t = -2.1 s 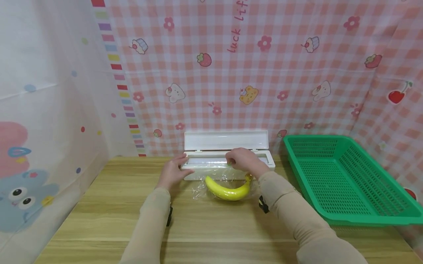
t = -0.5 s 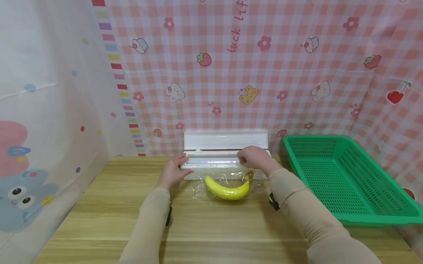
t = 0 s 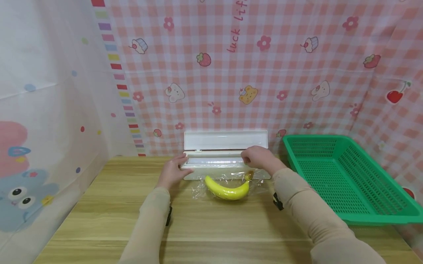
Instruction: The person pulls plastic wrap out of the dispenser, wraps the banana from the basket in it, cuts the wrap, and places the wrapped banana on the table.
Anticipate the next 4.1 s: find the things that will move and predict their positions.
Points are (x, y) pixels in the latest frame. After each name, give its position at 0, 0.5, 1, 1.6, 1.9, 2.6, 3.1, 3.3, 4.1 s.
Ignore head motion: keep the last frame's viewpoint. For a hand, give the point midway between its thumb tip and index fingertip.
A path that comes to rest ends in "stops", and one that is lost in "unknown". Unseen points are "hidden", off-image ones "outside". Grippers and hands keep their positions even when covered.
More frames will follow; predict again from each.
left hand: (191, 162) (191, 162) (191, 162) (191, 162) (191, 162) (191, 162) (191, 162) (191, 162) (211, 169)
right hand: (247, 160) (249, 160) (253, 160) (263, 159) (264, 159) (266, 159) (269, 159) (268, 161) (242, 172)

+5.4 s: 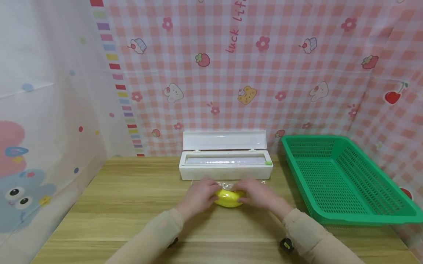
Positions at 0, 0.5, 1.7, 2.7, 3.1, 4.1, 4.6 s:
left hand: (218, 191) (216, 196) (200, 181) (197, 182) (197, 184) (186, 186) (198, 183)
right hand: (232, 194) (231, 198) (243, 179) (240, 182) (241, 183) (245, 186) (238, 187)

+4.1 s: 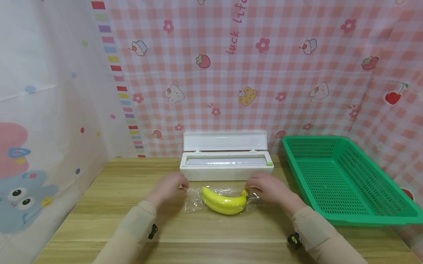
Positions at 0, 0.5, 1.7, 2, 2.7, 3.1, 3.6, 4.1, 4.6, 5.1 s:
clear plastic wrap sheet: (223, 197) (224, 197) (225, 198) (225, 200) (226, 201) (227, 205) (232, 211) stops
left hand: (186, 187) (198, 183) (214, 198) (213, 201) (215, 202) (224, 199) (216, 189) (214, 184) (220, 180) (225, 184)
right hand: (245, 187) (239, 188) (231, 202) (231, 205) (233, 201) (235, 199) (235, 199) (237, 184) (232, 180) (230, 182)

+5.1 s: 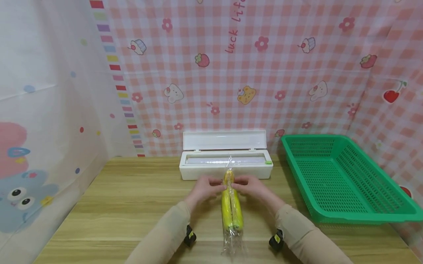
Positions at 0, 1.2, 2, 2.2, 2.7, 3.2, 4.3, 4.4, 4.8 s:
left hand: (224, 182) (226, 186) (224, 185) (222, 184) (224, 191) (227, 193) stops

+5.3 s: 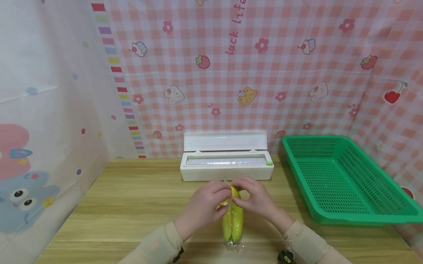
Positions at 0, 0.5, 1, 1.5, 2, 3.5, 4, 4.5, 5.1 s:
yellow banana bunch: (233, 213) (233, 214) (234, 214) (233, 214) (232, 213) (225, 189) (218, 168) (217, 164) (221, 164)
clear plastic wrap sheet: (233, 216) (234, 216) (234, 217) (232, 216) (231, 216) (223, 195) (216, 175) (216, 171) (221, 171)
left hand: (228, 197) (229, 197) (232, 202) (224, 189) (226, 188) (205, 173) (196, 163) (196, 162) (202, 168)
right hand: (229, 190) (229, 190) (230, 193) (229, 194) (228, 193) (226, 179) (231, 175) (230, 177) (238, 172)

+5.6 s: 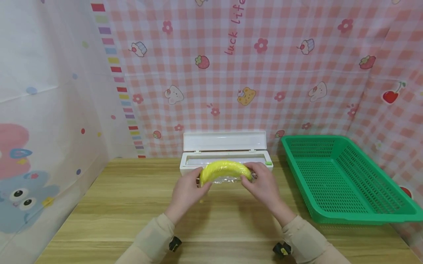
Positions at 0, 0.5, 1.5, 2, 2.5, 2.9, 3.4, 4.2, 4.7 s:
yellow banana bunch: (223, 169) (219, 176) (221, 189) (222, 199) (227, 204) (227, 204) (227, 204) (228, 203) (225, 204)
clear plastic wrap sheet: (224, 175) (221, 181) (221, 194) (224, 203) (228, 206) (229, 206) (229, 207) (230, 205) (226, 207)
left hand: (209, 177) (210, 173) (225, 178) (227, 181) (226, 183) (226, 184) (227, 185) (226, 184) (223, 180)
right hand: (240, 170) (238, 173) (233, 178) (229, 181) (227, 183) (229, 183) (232, 179) (233, 175) (220, 189)

